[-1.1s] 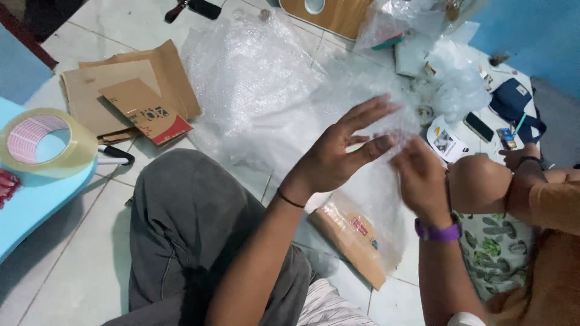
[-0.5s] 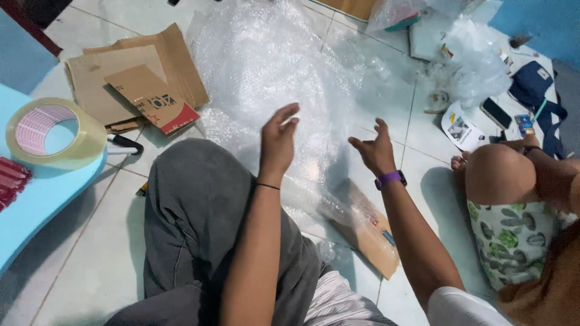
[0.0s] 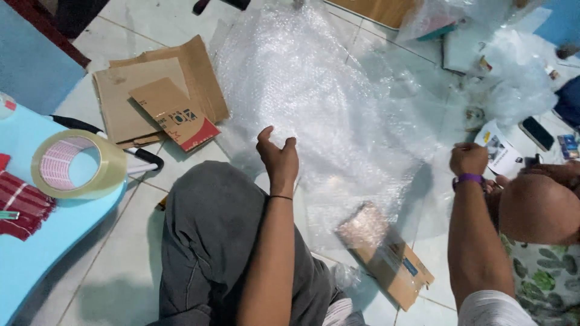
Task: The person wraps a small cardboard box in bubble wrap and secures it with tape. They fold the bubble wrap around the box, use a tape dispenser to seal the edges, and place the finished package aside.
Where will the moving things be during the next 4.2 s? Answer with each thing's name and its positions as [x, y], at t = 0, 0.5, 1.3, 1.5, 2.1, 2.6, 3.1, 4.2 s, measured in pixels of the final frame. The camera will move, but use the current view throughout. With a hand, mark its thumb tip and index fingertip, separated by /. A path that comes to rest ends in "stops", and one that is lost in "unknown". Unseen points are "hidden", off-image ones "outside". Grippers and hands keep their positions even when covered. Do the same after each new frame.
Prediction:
clear bubble wrap sheet: [362, 168] [341, 140] [328, 113] [339, 102] [356, 131] [369, 149] [345, 172] outside
left hand: [289, 139]/[271, 127] [282, 142]/[260, 143] [283, 135]/[275, 134] [280, 133]/[264, 127] [316, 126]/[325, 139] [327, 142]/[320, 134] [309, 152]/[306, 147] outside
right hand: [457, 148]/[455, 145] [343, 114]/[354, 87] [335, 88]/[327, 87] [390, 58]/[380, 54] [399, 130]/[388, 127] [396, 163]/[389, 168] [382, 199]/[373, 196] [187, 286]/[177, 269]

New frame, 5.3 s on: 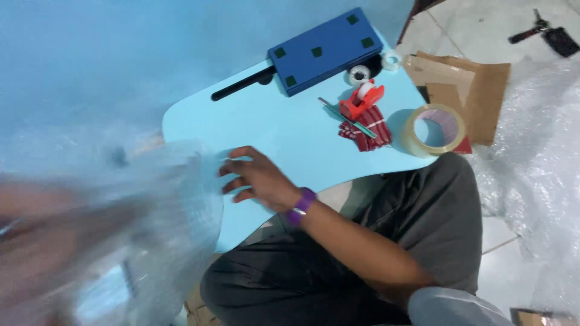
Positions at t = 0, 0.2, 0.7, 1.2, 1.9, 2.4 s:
clear bubble wrap sheet: [208, 180] [180, 183] [227, 199] [225, 196] [231, 154] [227, 150]
right hand: [231, 162]/[231, 156] [287, 166]/[281, 165] [267, 193]/[256, 163] [211, 182]/[211, 167] [261, 104]/[264, 101] [262, 102]/[267, 101]

